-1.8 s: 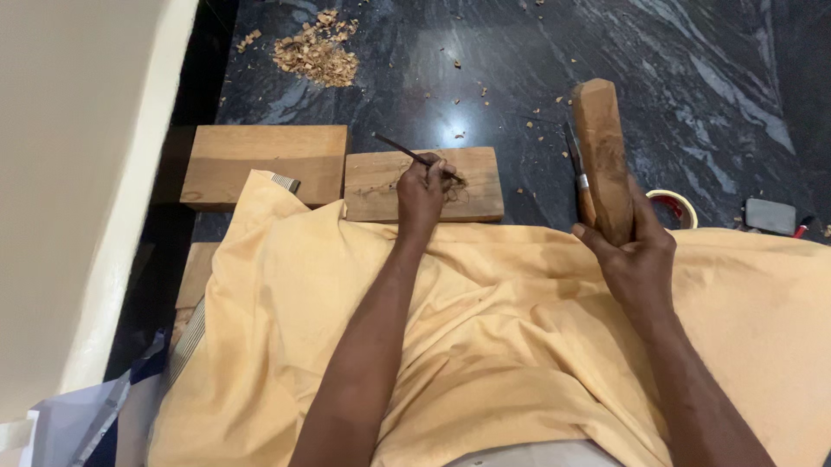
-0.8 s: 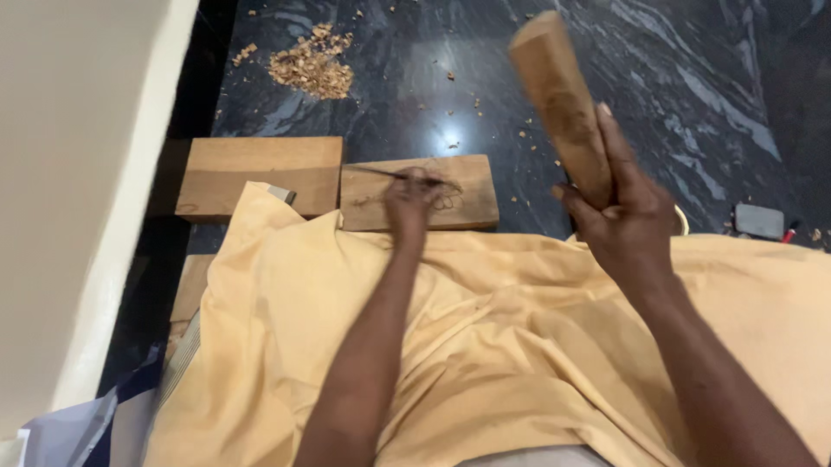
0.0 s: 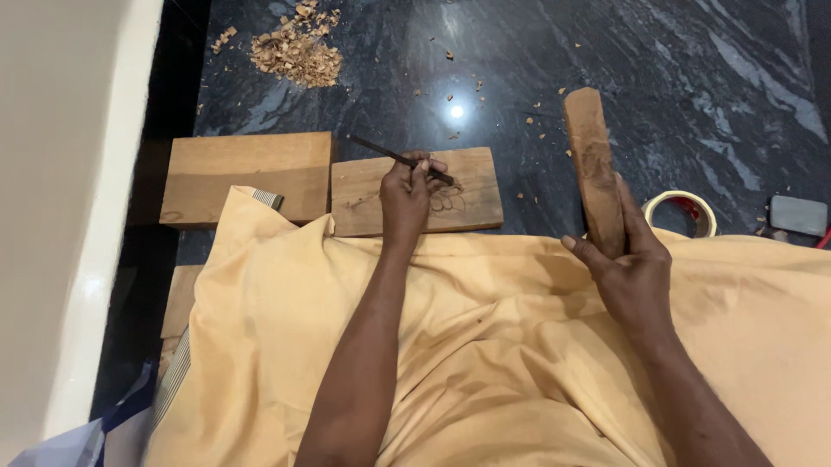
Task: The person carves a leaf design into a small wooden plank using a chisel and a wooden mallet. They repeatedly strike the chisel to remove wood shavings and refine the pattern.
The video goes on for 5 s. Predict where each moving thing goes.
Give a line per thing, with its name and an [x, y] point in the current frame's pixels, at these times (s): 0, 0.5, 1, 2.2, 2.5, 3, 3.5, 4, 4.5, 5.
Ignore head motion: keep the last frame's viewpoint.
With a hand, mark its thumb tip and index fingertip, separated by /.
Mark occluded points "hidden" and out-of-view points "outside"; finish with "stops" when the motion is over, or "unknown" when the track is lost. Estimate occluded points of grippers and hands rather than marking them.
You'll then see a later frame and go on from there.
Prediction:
wooden block mallet: [595, 174] [585, 172] [583, 158] [546, 166] [539, 196] [533, 196] [529, 197] [538, 175] [511, 98] [591, 180]
thin all-metal chisel: [401, 158] [414, 157] [407, 156] [393, 164] [356, 154] [416, 151] [409, 150] [439, 147] [479, 176] [403, 158]
left hand: [425, 162]/[433, 156] [432, 165]/[438, 158] [429, 161]/[435, 157] [416, 162]/[424, 162] [384, 145]/[387, 139] [441, 158]/[440, 152] [438, 159]/[445, 156] [456, 162]/[456, 155] [476, 180]/[476, 162] [431, 160]/[430, 152]
right hand: [566, 239]/[618, 177] [561, 238]/[612, 168] [557, 238]/[619, 160] [533, 226]/[556, 182] [523, 242]/[548, 215] [526, 245]/[555, 210] [524, 250]/[555, 209] [535, 235]/[568, 184] [570, 164]/[561, 87] [559, 240]/[576, 225]

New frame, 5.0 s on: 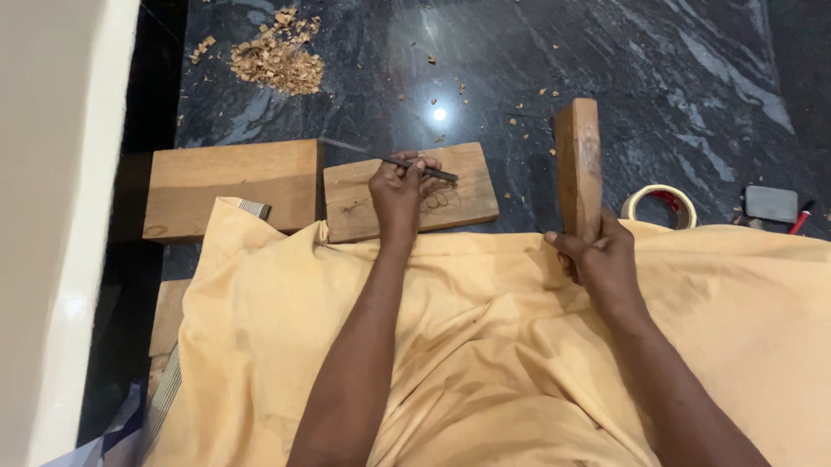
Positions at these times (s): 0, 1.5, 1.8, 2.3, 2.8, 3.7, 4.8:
wooden block mallet: [579, 175] [559, 180] [691, 53] [485, 143] [526, 196] [517, 197] [515, 197]
thin all-metal chisel: [392, 161] [414, 152] [427, 159] [427, 171] [381, 158] [403, 179] [414, 180]
left hand: [420, 161]/[419, 154] [444, 169]/[448, 168] [451, 174]/[452, 170] [448, 177]/[447, 171] [416, 163]/[418, 159] [438, 186]/[439, 176] [443, 185]/[443, 181]
right hand: [550, 236]/[566, 220] [539, 236]/[568, 196] [574, 100]/[613, 18] [561, 188]/[517, 120] [515, 243]/[525, 231] [503, 244]/[520, 226] [501, 244]/[519, 225]

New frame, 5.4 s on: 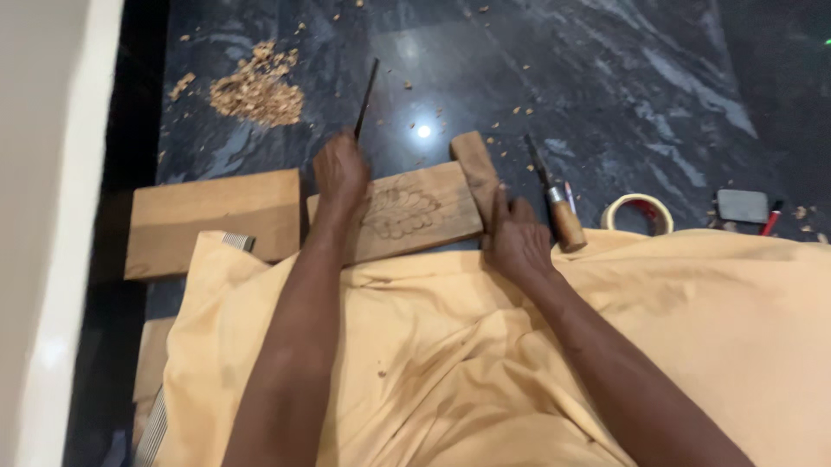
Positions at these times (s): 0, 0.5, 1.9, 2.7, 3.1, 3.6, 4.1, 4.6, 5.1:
wooden block mallet: [480, 179] [488, 201] stops
thin all-metal chisel: [364, 108] [363, 115] [342, 138] stops
bent gouge with slim wooden handle: hidden hidden hidden hidden [771, 219] [681, 185] [600, 154] [610, 185] [610, 185]
left hand: [353, 147]/[354, 143] [359, 147]/[351, 141] [475, 328]/[467, 328] [467, 331]/[460, 333] [466, 331]/[457, 331] [468, 326]/[457, 328] [467, 331]/[457, 331] [469, 330]/[456, 329] [469, 325]/[457, 324]
right hand: [486, 234]/[502, 185] [546, 210]/[567, 196] [768, 301]/[778, 295] [719, 246]/[720, 244] [725, 235]/[735, 232] [721, 250]/[741, 241] [599, 180]/[603, 169] [646, 151]/[663, 142] [770, 278]/[778, 269]

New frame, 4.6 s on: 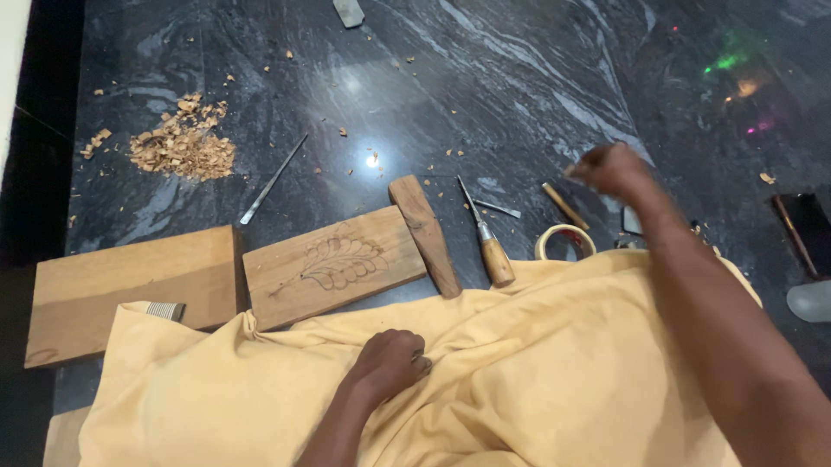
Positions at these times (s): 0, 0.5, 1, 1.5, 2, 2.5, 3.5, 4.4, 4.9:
short chisel with dark wooden handle: hidden hidden hidden hidden [639, 240] [374, 267] [342, 233] stops
left hand: [427, 362]/[414, 363] [427, 357]/[415, 357] [427, 355]/[413, 357] [431, 358]/[416, 358] [451, 283]/[440, 286] [396, 268]/[397, 264] [368, 238]/[366, 233] stops
right hand: [572, 175]/[586, 166] [686, 282]/[691, 273] [678, 305]/[678, 299] [711, 281]/[703, 273] [639, 219]/[634, 208] [435, 290]/[410, 272] [479, 245]/[492, 211] [439, 279]/[456, 236] [436, 276]/[451, 242]

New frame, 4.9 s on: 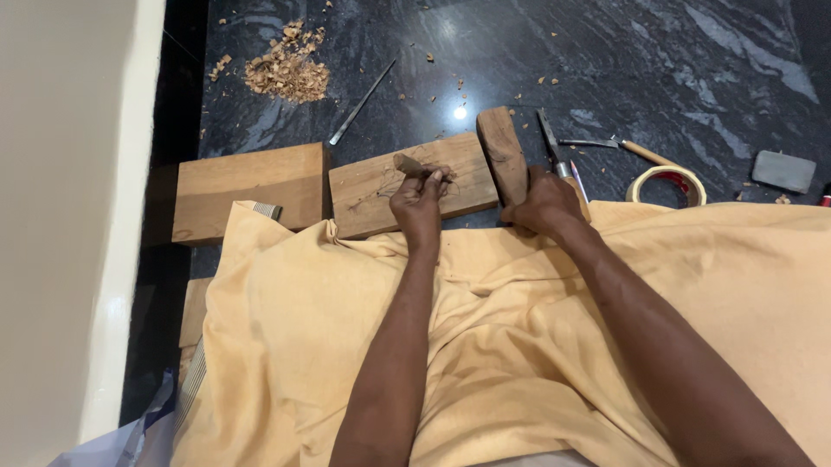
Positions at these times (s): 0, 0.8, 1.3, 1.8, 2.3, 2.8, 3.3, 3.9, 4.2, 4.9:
wooden block mallet: [504, 162] [477, 88] [601, 59] [539, 44] [542, 63] [609, 44] [565, 74] [594, 70] [557, 54] [594, 81]
short chisel with dark wooden handle: [415, 170] [438, 164] [421, 164] [433, 162] [414, 166] [433, 163] [421, 168] [426, 163] [440, 163] [427, 166]
left hand: [436, 174]/[438, 169] [447, 171]/[453, 165] [442, 173]/[446, 170] [446, 174]/[451, 168] [438, 173]/[441, 169] [447, 175]/[454, 172] [446, 175]/[447, 171] [447, 175]/[450, 171] [454, 176]/[460, 173] [447, 177]/[449, 171]
right hand: [505, 218]/[526, 184] [527, 150]/[531, 91] [564, 128]/[607, 85] [499, 99]/[541, 32] [545, 142]/[584, 86] [536, 90]/[596, 35] [555, 152]/[597, 104] [562, 137]/[612, 90] [521, 105]/[540, 80] [573, 159]/[622, 125]

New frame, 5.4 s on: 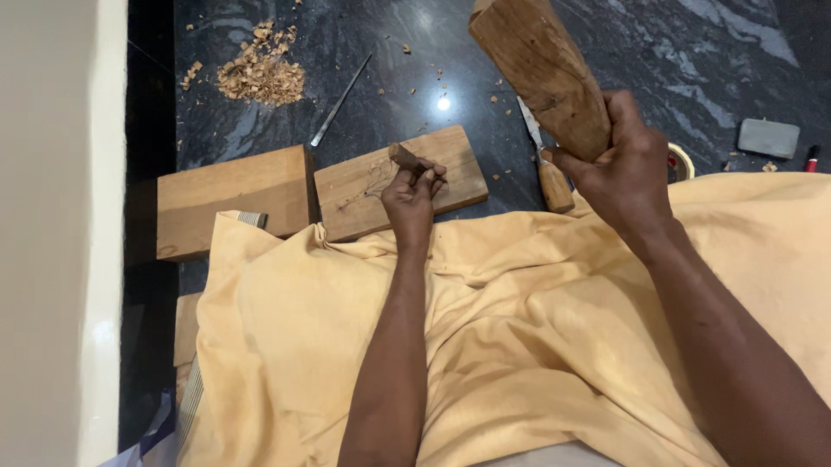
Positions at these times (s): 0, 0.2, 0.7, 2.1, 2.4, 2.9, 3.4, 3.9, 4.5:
wooden block mallet: [543, 75] [589, 45] hidden [616, 34] [429, 130] [594, 65] [576, 71] [473, 92] [584, 72]
short chisel with dark wooden handle: [409, 161] [411, 157] [412, 154] [420, 160] [436, 166] [411, 166] [416, 162] [447, 173] [411, 166]
left hand: [431, 171]/[434, 164] [432, 171]/[435, 163] [429, 169]/[433, 162] [437, 175]/[445, 170] [440, 178]/[448, 172] [432, 178]/[435, 170] [435, 177]/[441, 171] [441, 182]/[449, 178] [431, 178]/[436, 171]
right hand: [546, 153]/[587, 110] [553, 103]/[610, 57] outside [542, 83]/[599, 34] [509, 116]/[508, 96] [558, 141]/[600, 109] [547, 149]/[594, 118] [528, 145]/[546, 106] [560, 158]/[599, 125]

